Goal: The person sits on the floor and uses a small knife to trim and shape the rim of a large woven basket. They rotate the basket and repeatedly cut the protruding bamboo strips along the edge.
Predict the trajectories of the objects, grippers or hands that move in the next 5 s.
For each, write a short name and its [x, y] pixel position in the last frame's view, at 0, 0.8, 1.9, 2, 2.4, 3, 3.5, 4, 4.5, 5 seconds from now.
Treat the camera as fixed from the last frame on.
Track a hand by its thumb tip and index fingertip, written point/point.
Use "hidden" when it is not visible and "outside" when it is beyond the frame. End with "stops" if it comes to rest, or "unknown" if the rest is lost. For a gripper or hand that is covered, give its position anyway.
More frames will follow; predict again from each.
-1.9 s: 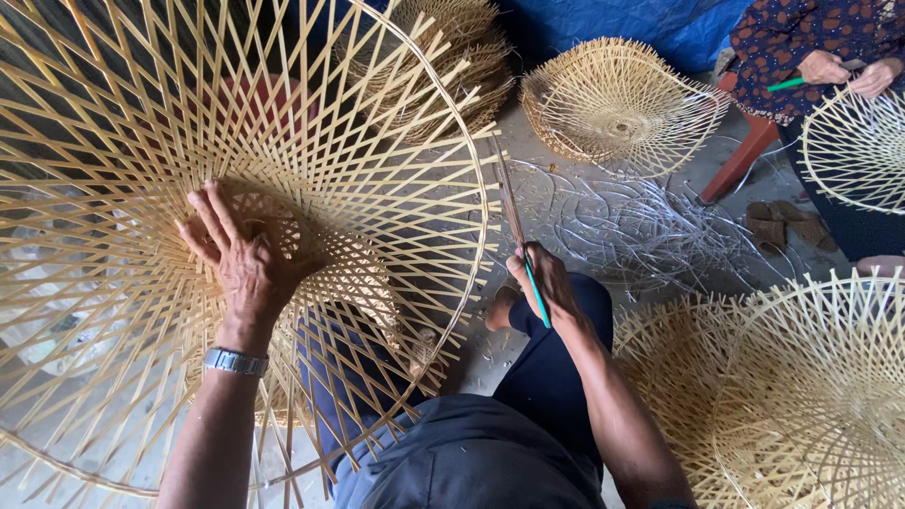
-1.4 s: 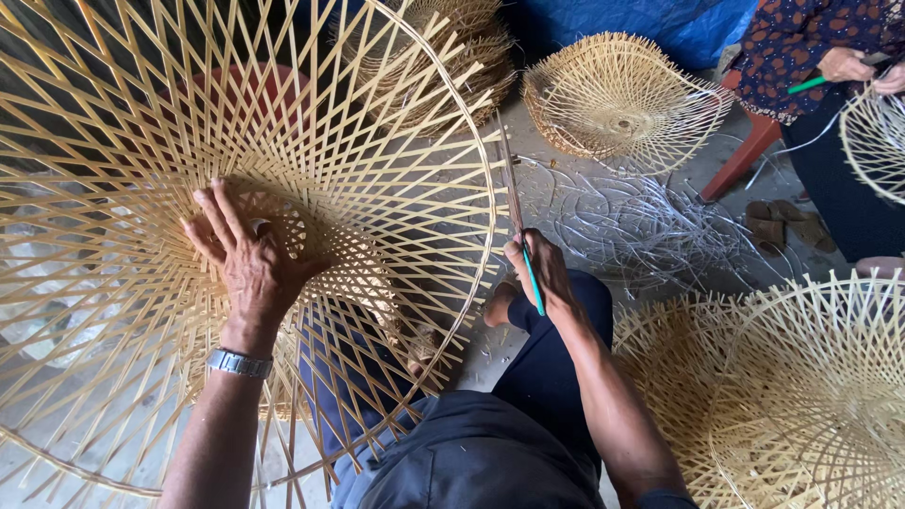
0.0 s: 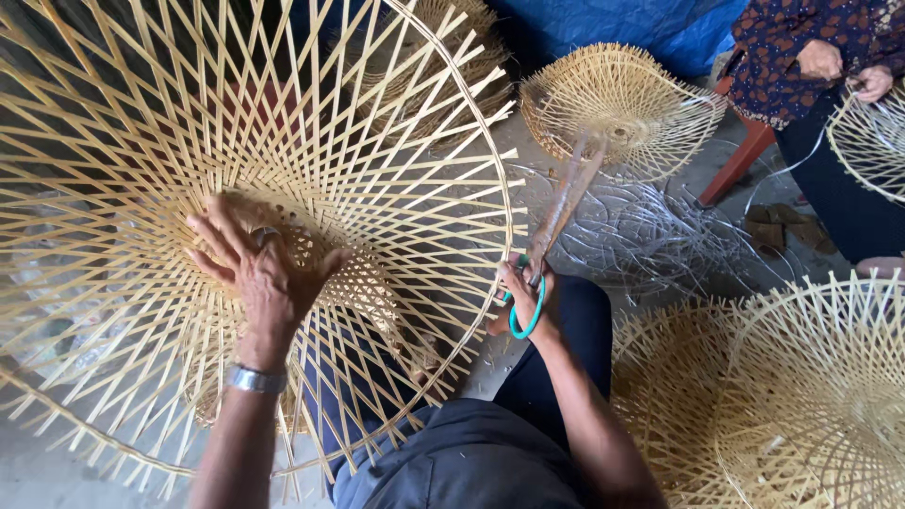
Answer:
large woven bamboo basket: [254, 243] [250, 204] [248, 218] [245, 218] [246, 218] [241, 220] [240, 218] [240, 219] [231, 208] [247, 196]
large green-handled scissors: [542, 247] [526, 249] [520, 236] [521, 236] [522, 236] [522, 258] [521, 221] [525, 216] [531, 243] [551, 256]
left hand: [344, 255]/[274, 215] [344, 222]/[267, 191] [342, 231]/[271, 191] [340, 231]/[273, 197] [343, 239]/[269, 212] [331, 243]/[251, 215] [336, 246]/[250, 210] [337, 244]/[230, 169] [323, 239]/[241, 179] [336, 214]/[277, 201]
right hand: [502, 269]/[510, 260] [517, 262]/[517, 270] [508, 248]/[514, 251] [508, 250]/[515, 250] [510, 248]/[515, 254] [513, 272]/[515, 272] [513, 234]/[515, 239] [514, 224]/[522, 242] [516, 260]/[517, 266] [516, 286]/[523, 278]

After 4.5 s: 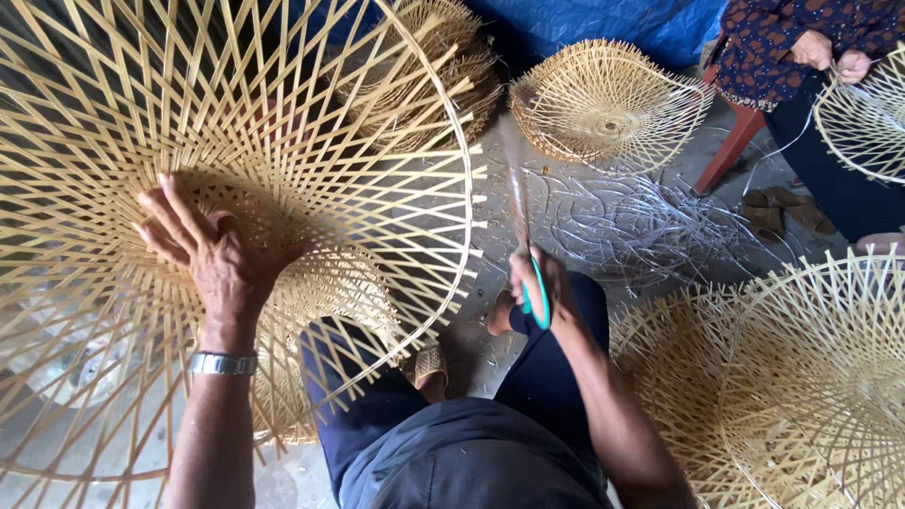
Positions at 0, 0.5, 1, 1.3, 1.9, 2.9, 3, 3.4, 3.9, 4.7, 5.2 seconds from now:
large woven bamboo basket: [218, 226] [235, 213] [224, 207] [223, 213] [230, 214] [228, 216] [229, 216] [229, 217] [227, 220] [230, 229] [239, 230]
large green-handled scissors: [523, 240] [545, 252] [522, 252] [515, 233] [515, 221] [513, 221] [514, 221] [512, 223] [511, 237] [511, 215] [514, 217]
left hand: [313, 251]/[226, 197] [325, 224]/[266, 216] [311, 223]/[254, 214] [312, 228]/[255, 224] [323, 236]/[251, 213] [320, 238]/[244, 212] [322, 238]/[244, 211] [323, 239]/[250, 211] [317, 245]/[244, 217] [309, 263]/[247, 227] [316, 264]/[260, 232]
right hand: [508, 258]/[511, 264] [511, 285]/[518, 276] [517, 273]/[514, 269] [506, 249]/[507, 250] [505, 236]/[509, 239] [505, 237]/[506, 240] [504, 237]/[506, 241] [501, 233]/[510, 241] [501, 253]/[507, 258] [503, 234]/[507, 227] [506, 230]/[509, 238]

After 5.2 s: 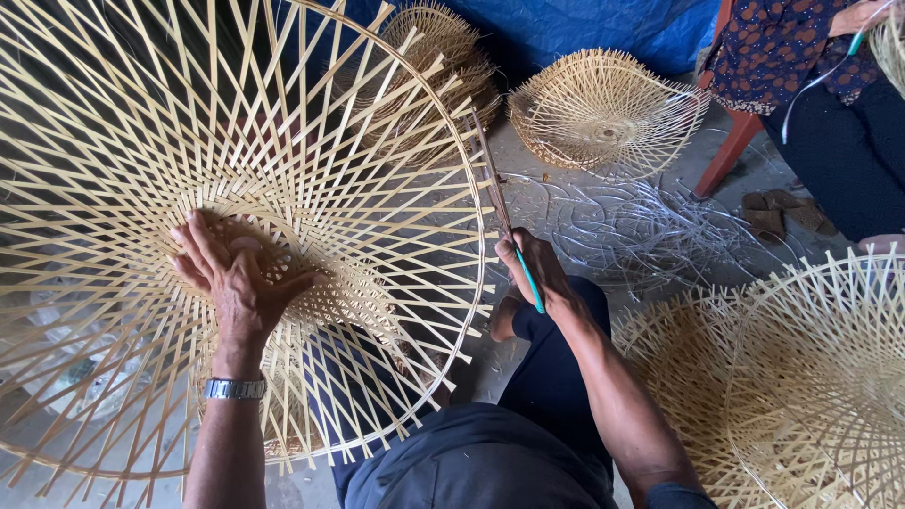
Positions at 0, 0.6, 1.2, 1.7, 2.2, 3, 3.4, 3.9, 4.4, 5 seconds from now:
large woven bamboo basket: [243, 252] [256, 272] [256, 270] [258, 273] [257, 275] [270, 273] [254, 250] [254, 263] stops
large green-handled scissors: [508, 229] [503, 250] [508, 255] [513, 258] [517, 263] [540, 275] [542, 284] [514, 279] [513, 273] [517, 281]
left hand: [318, 282]/[263, 253] [322, 303]/[267, 271] [320, 307]/[267, 276] [323, 311]/[272, 286] [323, 308]/[274, 286] [339, 280]/[292, 265] [330, 263]/[279, 249] [332, 279]/[276, 264] [332, 282]/[267, 254] [325, 287]/[271, 269]
right hand: [500, 242]/[505, 250] [495, 265]/[504, 272] [498, 271]/[503, 275] [502, 271]/[507, 265] [505, 278]/[514, 275] [499, 305]/[497, 294] [535, 307]/[533, 298] [506, 296]/[511, 287] [503, 287]/[509, 294] [510, 298]/[514, 288]

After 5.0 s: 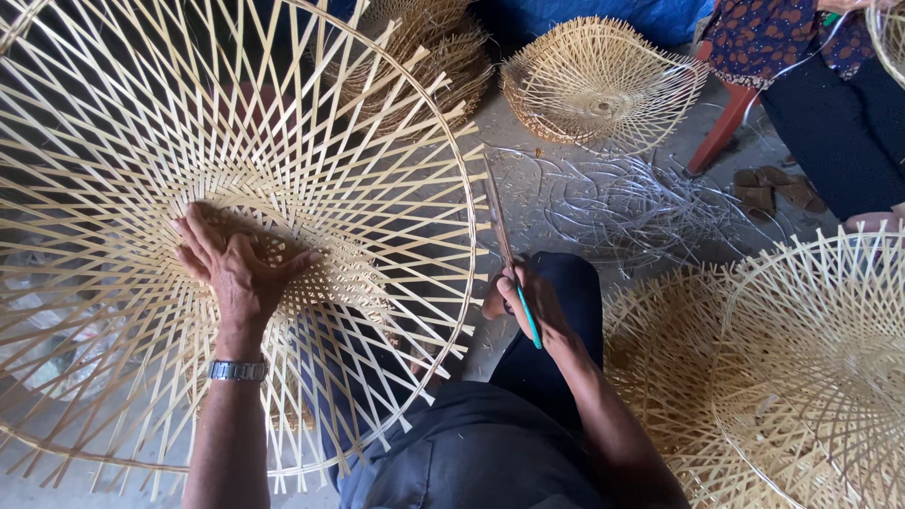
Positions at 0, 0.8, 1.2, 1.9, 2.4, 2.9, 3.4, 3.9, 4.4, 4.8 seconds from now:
large woven bamboo basket: [240, 243] [250, 247] [251, 245] [255, 247] [258, 238] [244, 244] [252, 245] [254, 248] [263, 255] [251, 252]
large green-handled scissors: [509, 262] [506, 236] [506, 234] [504, 246] [514, 236] [533, 264] [515, 255] [507, 243] [508, 241] [514, 258]
left hand: [313, 266]/[256, 247] [322, 271]/[264, 249] [322, 270]/[264, 250] [325, 274]/[270, 254] [327, 269]/[270, 244] [315, 267]/[262, 240] [316, 281]/[268, 243] [317, 284]/[269, 247] [324, 287]/[276, 261] [311, 281]/[261, 254]
right hand: [501, 278]/[506, 268] [496, 249]/[501, 252] [495, 248]/[500, 249] [490, 258]/[499, 267] [504, 244]/[508, 251] [519, 288]/[522, 284] [506, 268]/[509, 262] [499, 259]/[505, 253] [499, 256]/[503, 262] [505, 271]/[514, 283]

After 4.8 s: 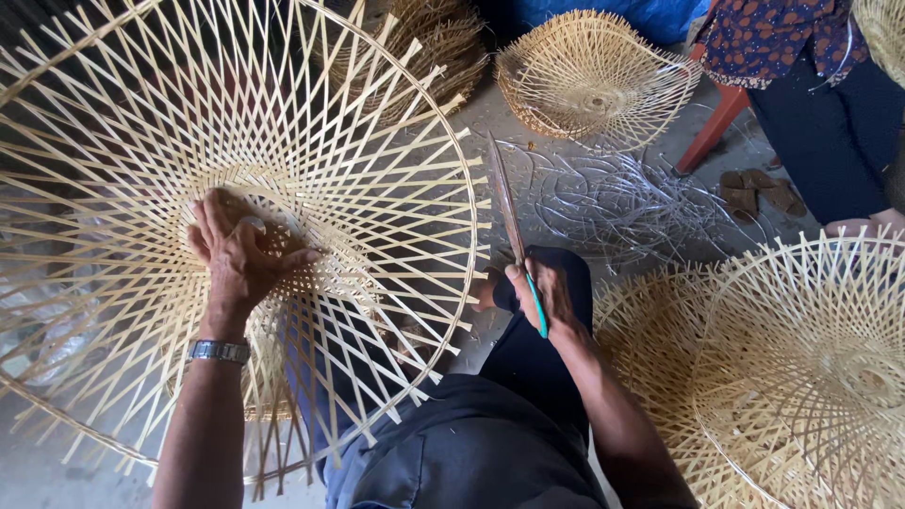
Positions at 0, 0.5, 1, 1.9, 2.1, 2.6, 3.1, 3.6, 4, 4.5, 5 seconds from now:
large woven bamboo basket: [252, 232] [240, 223] [246, 225] [251, 242] [255, 252] [227, 213] [242, 218] stops
large green-handled scissors: [519, 252] [506, 243] [505, 224] [498, 255] [505, 254] [517, 254] [496, 235] [494, 227] [496, 230] [497, 228] [503, 225]
left hand: [312, 264]/[261, 234] [305, 270]/[254, 210] [311, 273]/[258, 237] [308, 289]/[266, 248] [321, 279]/[264, 216] [301, 250]/[247, 194] [311, 259]/[254, 208] stops
right hand: [510, 265]/[517, 277] [500, 261]/[504, 249] [496, 243]/[501, 232] [490, 269]/[489, 273] [476, 281]/[478, 276] [513, 275]/[515, 270] [485, 254]/[495, 251] [482, 245]/[493, 242] [485, 245]/[497, 246] [484, 249]/[499, 252] [492, 239]/[498, 236]

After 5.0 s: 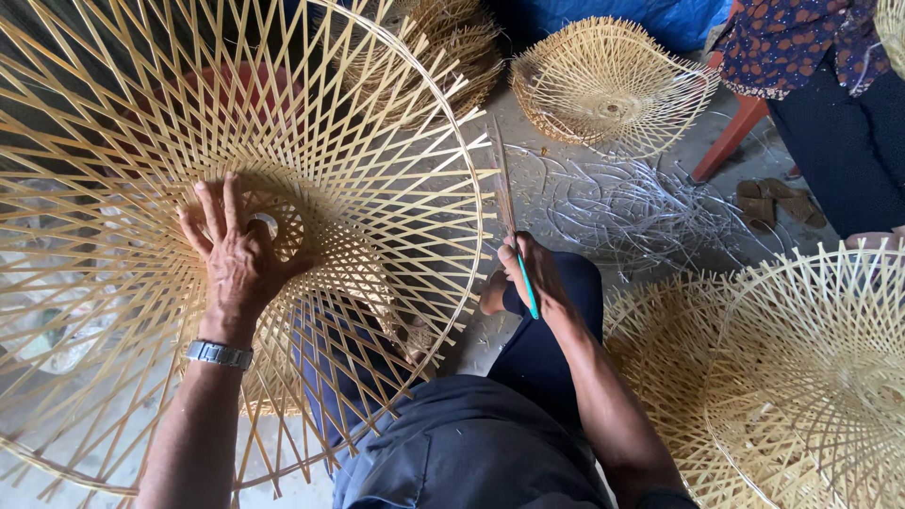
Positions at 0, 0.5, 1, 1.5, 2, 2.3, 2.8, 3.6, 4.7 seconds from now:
large woven bamboo basket: [260, 228] [261, 227] [260, 227] [268, 228] [285, 245] [215, 177] [210, 161] [232, 182] [239, 188]
large green-handled scissors: [512, 233] [509, 225] [509, 227] [522, 236] [516, 246] [544, 260] [512, 259] [483, 245] [481, 237]
left hand: [323, 268]/[268, 222] [324, 267]/[266, 217] [320, 266]/[268, 232] [327, 264]/[277, 236] [354, 238]/[304, 222] [302, 198]/[228, 169] [294, 178]/[230, 165] [315, 183]/[256, 181] [321, 188]/[263, 188]
right hand: [501, 247]/[507, 244] [499, 239]/[509, 242] [498, 239]/[512, 253] [496, 265]/[502, 250] [486, 280]/[499, 262] [523, 284]/[528, 275] [505, 278]/[496, 281] [471, 259]/[474, 267] [470, 251]/[474, 269]

